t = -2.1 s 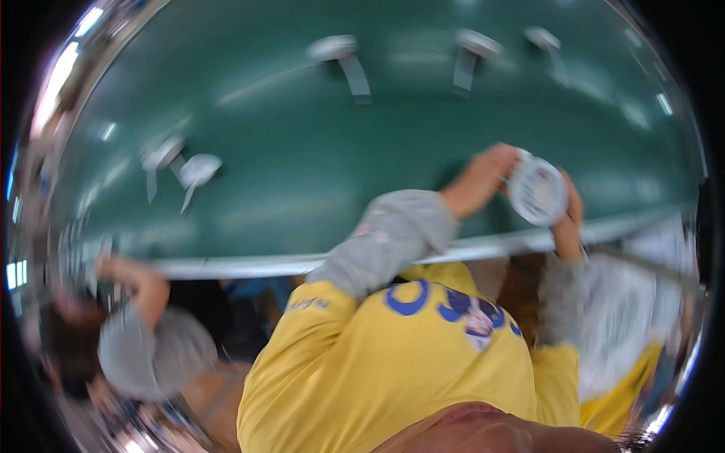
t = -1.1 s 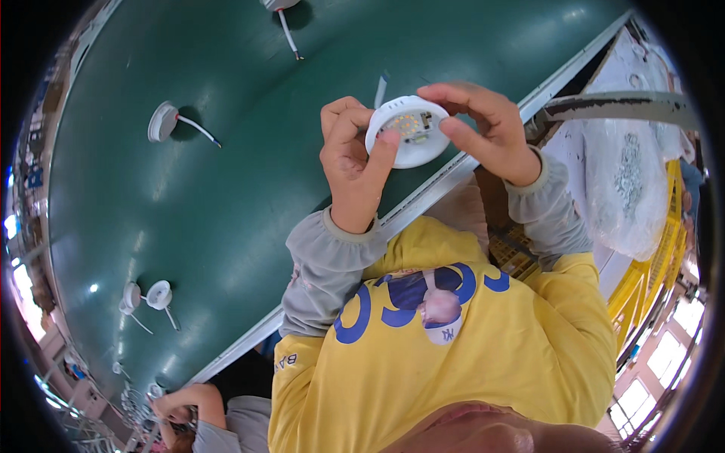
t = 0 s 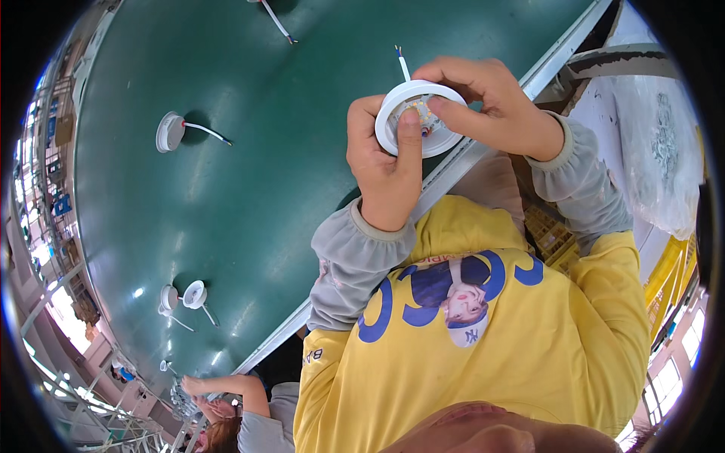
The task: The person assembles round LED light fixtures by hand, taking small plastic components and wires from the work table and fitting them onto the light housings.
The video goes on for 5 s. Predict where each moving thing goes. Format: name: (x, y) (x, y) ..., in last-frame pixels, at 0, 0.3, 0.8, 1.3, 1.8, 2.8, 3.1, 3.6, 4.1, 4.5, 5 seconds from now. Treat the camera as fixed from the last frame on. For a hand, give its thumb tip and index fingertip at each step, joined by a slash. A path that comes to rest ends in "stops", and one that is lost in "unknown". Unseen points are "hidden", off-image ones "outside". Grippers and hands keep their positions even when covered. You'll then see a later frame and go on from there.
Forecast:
round white LED light housing with wire: (420, 119) (420, 120) (414, 111) (396, 124) (419, 116) (423, 132) (438, 139) (454, 154) (462, 159) (457, 157) (453, 156)
small white plastic clip: hidden hidden hidden hidden (659, 147) (484, 89) (482, 97) (458, 111) hidden hidden hidden
left hand: (413, 111)/(401, 108) (416, 115)/(399, 110) (396, 105)/(387, 100) (389, 115)/(387, 98) (406, 110)/(407, 89) (413, 121)/(412, 106) (431, 129)/(427, 114) (450, 141)/(440, 108) (457, 147)/(452, 125) (453, 145)/(445, 124) (450, 145)/(434, 121)
right hand: (434, 110)/(420, 95) (421, 113)/(415, 103) (416, 106)/(404, 91) (670, 139)/(670, 133) (651, 143)/(652, 136) (500, 93)/(483, 79) (497, 107)/(487, 88) (471, 118)/(467, 104) (475, 123)/(464, 112) (479, 123)/(464, 114) (470, 149)/(460, 118)

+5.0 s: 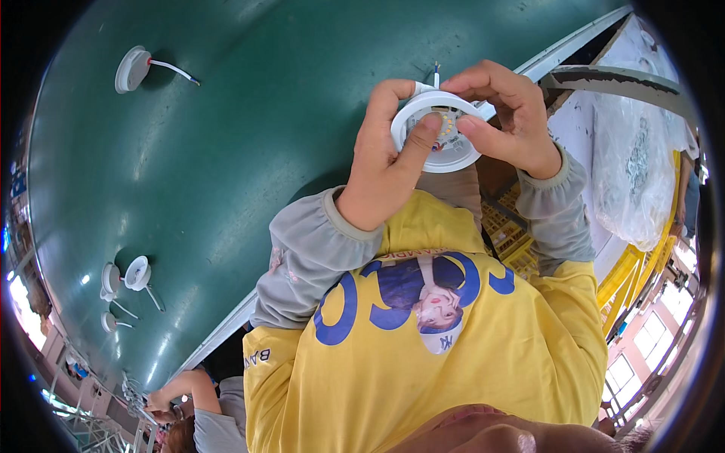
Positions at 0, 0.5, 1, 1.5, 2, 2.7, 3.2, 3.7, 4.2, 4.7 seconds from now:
round white LED light housing with wire: (438, 131) (434, 129) (422, 126) (418, 126) (407, 129) (397, 134) (392, 136) (385, 139) (383, 142) (376, 144)
left hand: (437, 120)/(420, 94) (431, 119)/(420, 98) (414, 106)/(406, 96) (408, 104)/(402, 93) (403, 105)/(395, 99) (392, 111)/(386, 99) (387, 115)/(378, 104) (379, 115)/(371, 107) (377, 120)/(370, 109) (373, 121)/(366, 112)
right hand: (460, 126)/(451, 94) (450, 117)/(438, 90) (436, 112)/(427, 92) (428, 113)/(422, 98) (422, 120)/(420, 102) (408, 126)/(414, 108) (400, 129)/(402, 110) (396, 130)/(397, 112) (391, 136)/(399, 120) (383, 137)/(392, 119)

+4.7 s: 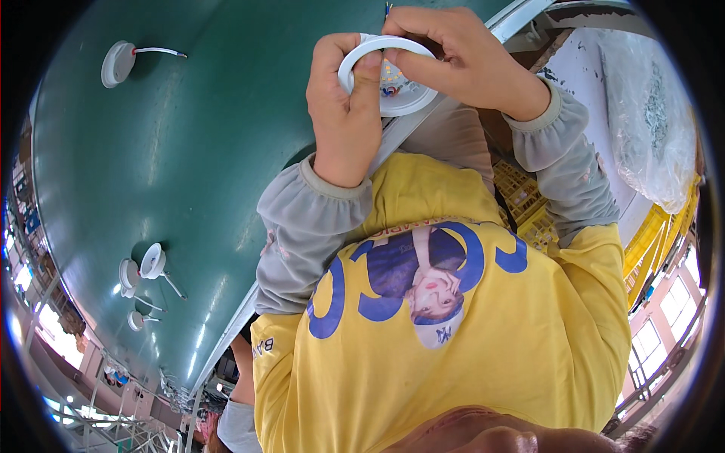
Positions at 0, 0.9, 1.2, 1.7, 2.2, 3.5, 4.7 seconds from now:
round white LED light housing with wire: (389, 76) (389, 86) (386, 88) (384, 92) (378, 96) (367, 108) (362, 112)
left hand: (381, 51)/(373, 47) (380, 62)/(367, 57) (375, 64)/(366, 59) unknown
right hand: (395, 66)/(402, 48) (392, 73)/(397, 56) (391, 78)/(395, 60) (382, 83)/(392, 64) (381, 80)/(383, 69) (372, 92)/(374, 83) (368, 97)/(362, 82)

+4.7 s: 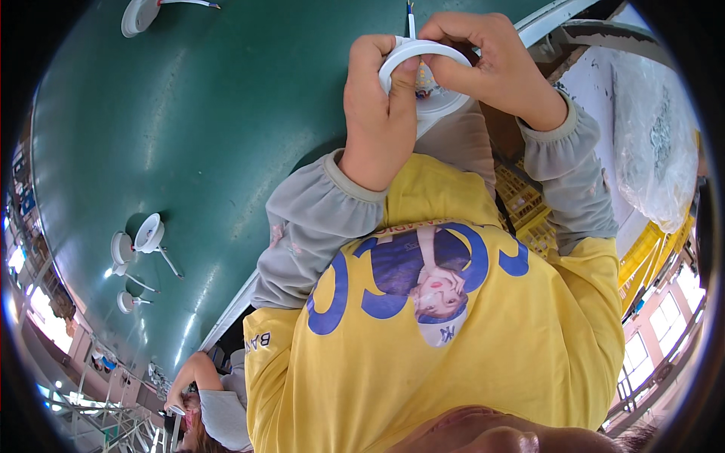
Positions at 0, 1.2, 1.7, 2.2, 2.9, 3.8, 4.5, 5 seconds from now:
round white LED light housing with wire: (426, 79) (419, 89) (410, 91) (413, 96) (402, 95) (401, 104) (408, 105) (404, 117)
left hand: (416, 56)/(403, 48) (411, 66)/(400, 55) (405, 69)/(395, 59) (410, 75)/(398, 61) (396, 73)/(387, 64) (394, 80)/(383, 69) (396, 81)/(389, 71) (397, 92)/(391, 81)
right hand: (435, 65)/(427, 51) (430, 77)/(432, 62) (422, 78)/(419, 67) (423, 84)/(419, 76) (412, 84)/(411, 70) (405, 88)/(410, 77) (420, 90)/(412, 80) (417, 109)/(419, 102)

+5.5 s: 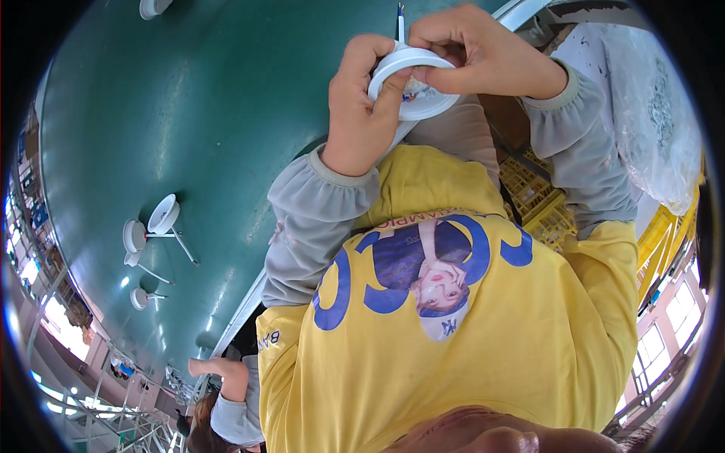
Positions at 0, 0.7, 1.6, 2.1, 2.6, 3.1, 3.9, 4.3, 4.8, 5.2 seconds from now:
round white LED light housing with wire: (413, 84) (415, 89) (413, 102) (411, 109) (400, 91) (397, 95) (401, 96) (393, 100) (383, 101) (385, 112)
left hand: (410, 64)/(401, 53) (407, 67)/(406, 57) (411, 82)/(403, 69) (408, 89)/(400, 73) (395, 79)/(386, 64) unknown
right hand: (427, 81)/(439, 72) (419, 84)/(448, 70) (419, 100)/(448, 90) (422, 112)/(445, 101) (399, 83)/(408, 75) (398, 81)/(404, 75) (396, 86)/(415, 78) (399, 92)/(409, 85) (393, 92)/(408, 87) (391, 105)/(410, 93)

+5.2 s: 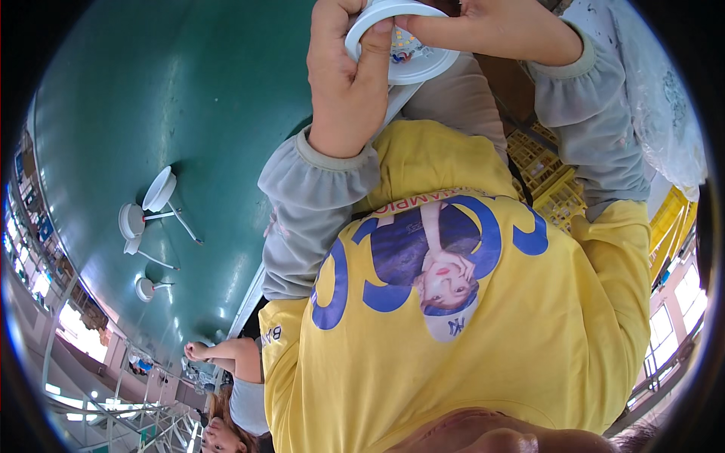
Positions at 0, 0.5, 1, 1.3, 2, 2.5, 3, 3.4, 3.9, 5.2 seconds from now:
round white LED light housing with wire: (402, 41) (392, 37) (393, 41) (393, 44) (394, 57) (380, 84) (378, 87) (380, 92) (374, 94) (355, 104)
left hand: (383, 17)/(376, 9) (372, 15)/(368, 11) (379, 22)/(366, 13) (378, 24)/(364, 16) (376, 63)/(360, 28) (349, 56)/(360, 53) (333, 41)/(359, 51) (336, 51)/(362, 60) (335, 57)/(359, 63) (313, 65)/(339, 68)
right hand: (410, 29)/(429, 21) (392, 24)/(400, 21) (385, 28)/(395, 22) (383, 36)/(394, 26) (416, 54)/(399, 25) (391, 81)/(400, 57) (382, 74)/(387, 61) (385, 76)/(395, 68) (375, 80)/(384, 71) (365, 108)/(374, 91)

